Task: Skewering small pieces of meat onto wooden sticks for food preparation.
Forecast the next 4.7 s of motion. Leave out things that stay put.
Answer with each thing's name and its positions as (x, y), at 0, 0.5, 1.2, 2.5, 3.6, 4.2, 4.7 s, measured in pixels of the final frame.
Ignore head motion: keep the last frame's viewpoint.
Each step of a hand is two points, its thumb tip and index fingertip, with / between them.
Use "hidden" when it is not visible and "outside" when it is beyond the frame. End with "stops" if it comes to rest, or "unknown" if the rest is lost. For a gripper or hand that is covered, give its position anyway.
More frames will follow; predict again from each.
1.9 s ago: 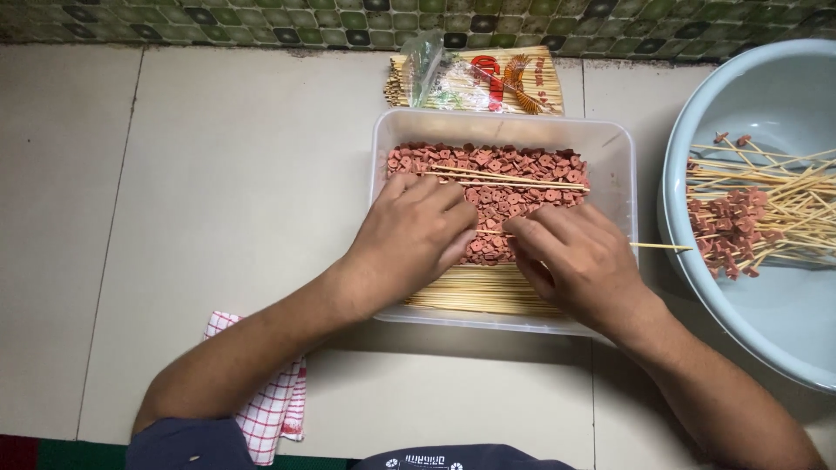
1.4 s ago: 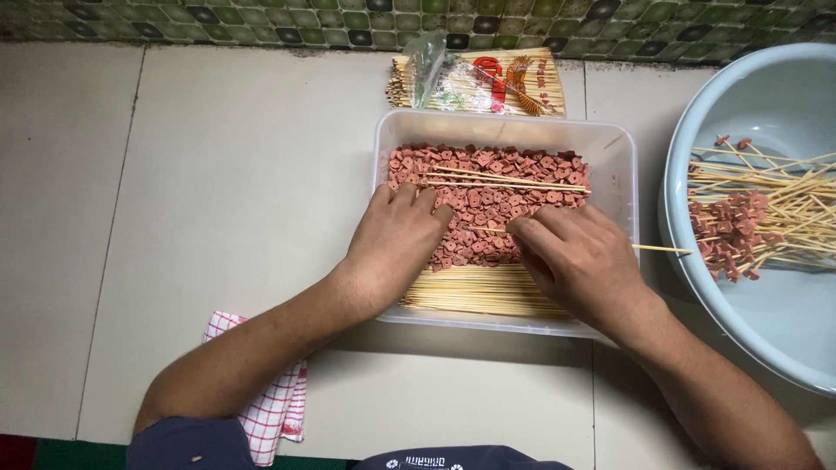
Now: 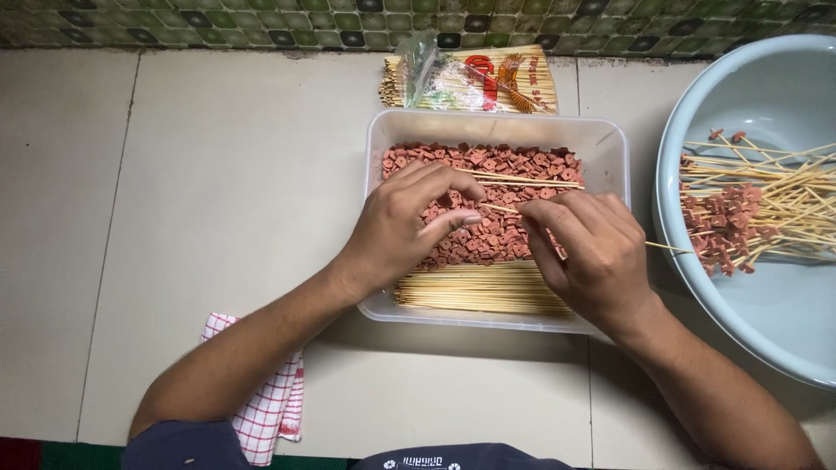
thin wooden skewer: (584, 228) (583, 227) (582, 228) (495, 181) (494, 182) (500, 184) (500, 184)
left hand: (470, 214)/(478, 191) (475, 218)/(479, 190) (481, 225)/(488, 196) (416, 184)/(420, 157) (411, 188)/(404, 173) (462, 222)/(474, 196) (462, 272)/(464, 251)
right hand: (530, 216)/(524, 209) (530, 217)/(525, 210) (530, 220)/(523, 213) (538, 211)/(533, 176) (522, 232)/(523, 182) (533, 227)/(519, 198) (512, 265)/(508, 264)

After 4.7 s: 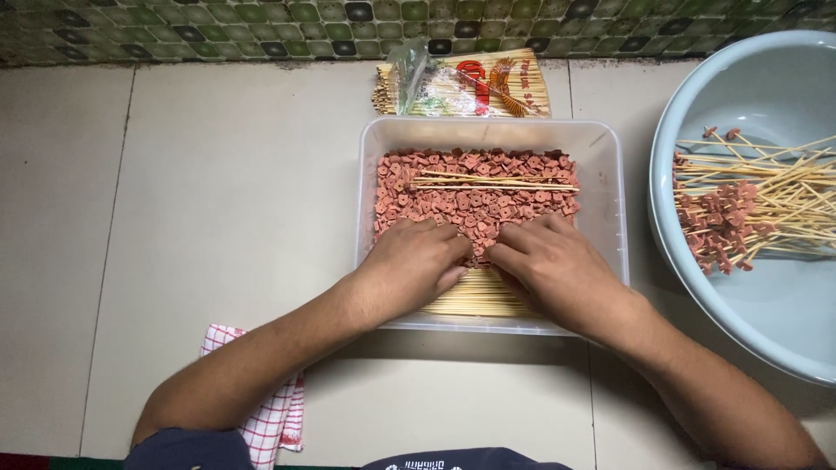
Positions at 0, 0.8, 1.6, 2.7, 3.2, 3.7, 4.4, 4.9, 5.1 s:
thin wooden skewer: hidden hidden hidden (541, 212) (559, 232) (566, 228) stops
left hand: (458, 275)/(460, 254) (451, 283)/(453, 265) (450, 287)/(447, 269) (451, 207)/(460, 198) (459, 213)/(466, 203) (462, 251)/(467, 229) (442, 251)/(447, 239) (442, 253)/(449, 241) (458, 247)/(461, 232)
right hand: (508, 266)/(503, 266) (507, 280)/(504, 272) (507, 279)/(506, 270) (531, 211)/(529, 206) (525, 226)/(514, 213) (535, 217)/(523, 201) (534, 221)/(520, 206) (532, 222)/(519, 206) (536, 214)/(518, 201)

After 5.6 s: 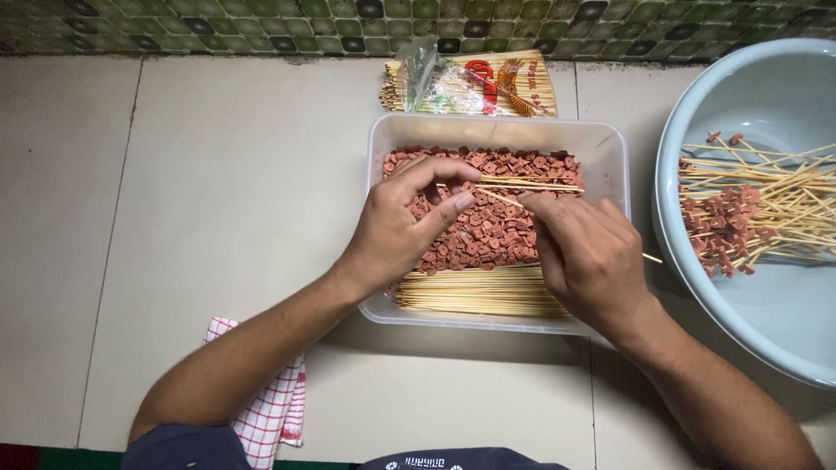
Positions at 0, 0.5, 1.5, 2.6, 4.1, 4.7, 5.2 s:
thin wooden skewer: (567, 225) (571, 225) (570, 227) (551, 196) (491, 186) stops
left hand: (466, 199)/(475, 174) (475, 207)/(482, 183) (466, 203)/(475, 186) (438, 177)/(444, 171) (398, 181)/(405, 173) (397, 180)/(410, 169) (458, 223)/(471, 206)
right hand: (541, 216)/(524, 201) (537, 219)/(524, 200) (534, 222)/(519, 210) (562, 200)/(545, 189) (543, 211)/(528, 184) (538, 211)/(526, 187) (530, 233)/(515, 206)

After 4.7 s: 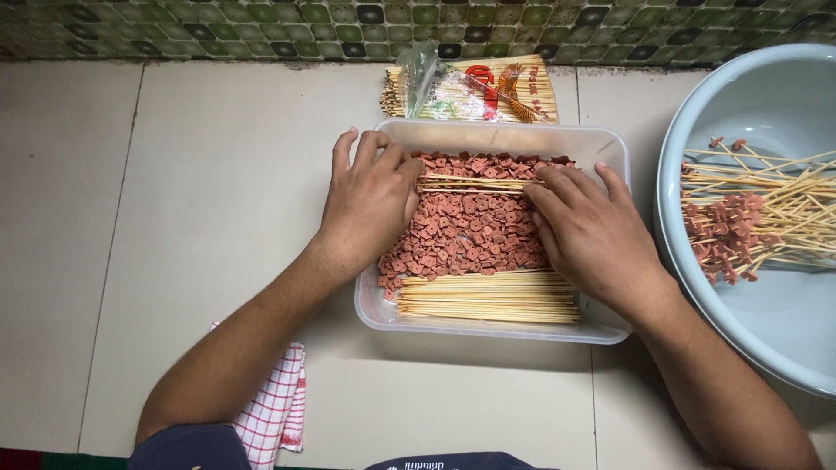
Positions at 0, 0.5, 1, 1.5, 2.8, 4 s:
thin wooden skewer: hidden hidden hidden hidden (542, 244) (585, 243)
left hand: (403, 184)/(415, 173) (463, 227)/(476, 210) (468, 270)/(468, 256) (462, 285)/(462, 263) (470, 252)/(461, 240) (431, 246)/(447, 232)
right hand: (542, 215)/(530, 192) (535, 238)/(520, 211) (504, 268)/(506, 266) (512, 286)/(505, 274) (514, 252)/(522, 249) (524, 239)/(521, 230)

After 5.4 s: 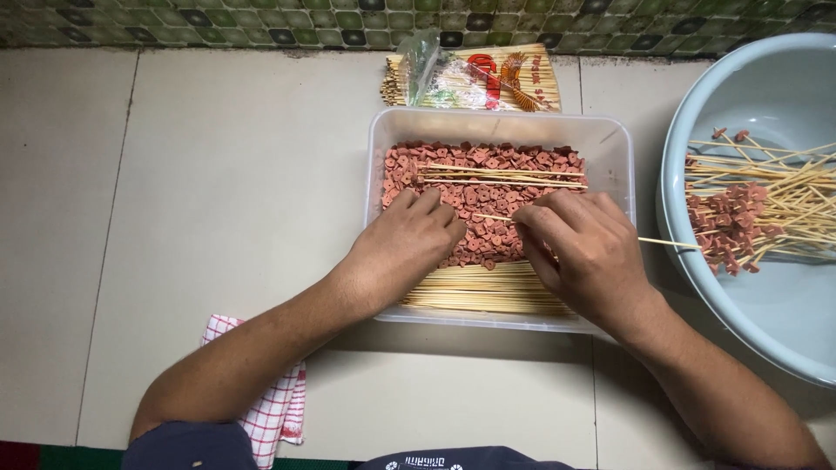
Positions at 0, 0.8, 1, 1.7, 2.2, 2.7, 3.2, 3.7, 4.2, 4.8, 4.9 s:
thin wooden skewer: (587, 232) (591, 231) (589, 232) (586, 233) (588, 233) (581, 229) (511, 184) (497, 182) (498, 187) stops
left hand: (441, 237)/(446, 231) (467, 212)/(486, 194) (470, 217)/(486, 197) (474, 226)/(484, 205) (476, 221)/(484, 191) (468, 223)/(467, 209) (410, 178)/(410, 166) (408, 186)/(406, 181) (400, 185)/(404, 190) (399, 187)/(408, 182) (400, 185)/(407, 182)
right hand: (523, 229)/(522, 218) (532, 216)/(529, 213) (529, 221)/(528, 214) (527, 227)/(521, 219) (529, 222)/(523, 217) (526, 226)/(515, 217) (569, 186)/(553, 183) (551, 207)/(533, 192) (536, 210)/(524, 198) (528, 214)/(525, 198) (527, 216)/(525, 198)

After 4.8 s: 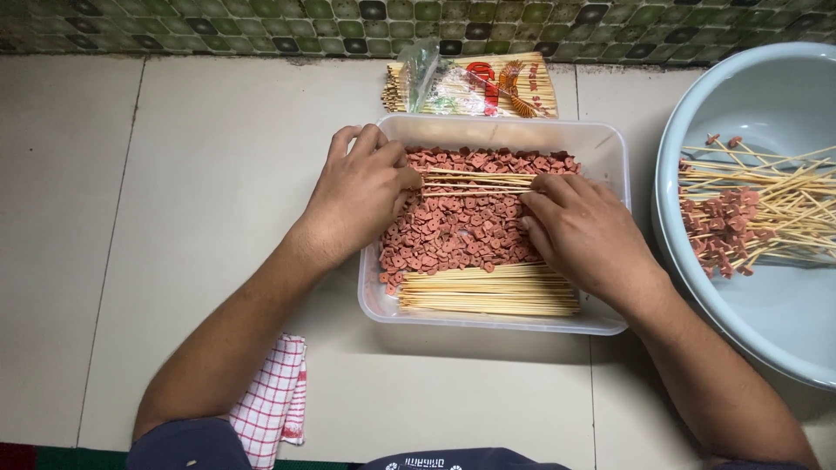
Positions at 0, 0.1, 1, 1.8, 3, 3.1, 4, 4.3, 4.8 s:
thin wooden skewer: hidden hidden hidden hidden (524, 255) (540, 252) (581, 244) stops
left hand: (403, 191)/(411, 186) (403, 189)/(410, 186) (441, 253)/(448, 243) (445, 282)/(443, 264) (451, 270)/(447, 253) (465, 259)/(459, 243) (448, 251)/(454, 237) (434, 255)/(449, 245) (434, 250)/(442, 246)
right hand: (529, 219)/(526, 203) (528, 221)/(526, 203) (529, 224)/(526, 206) (508, 284)/(505, 274) (518, 269)/(511, 262) (511, 261)/(508, 260) (523, 241)/(515, 227) stops

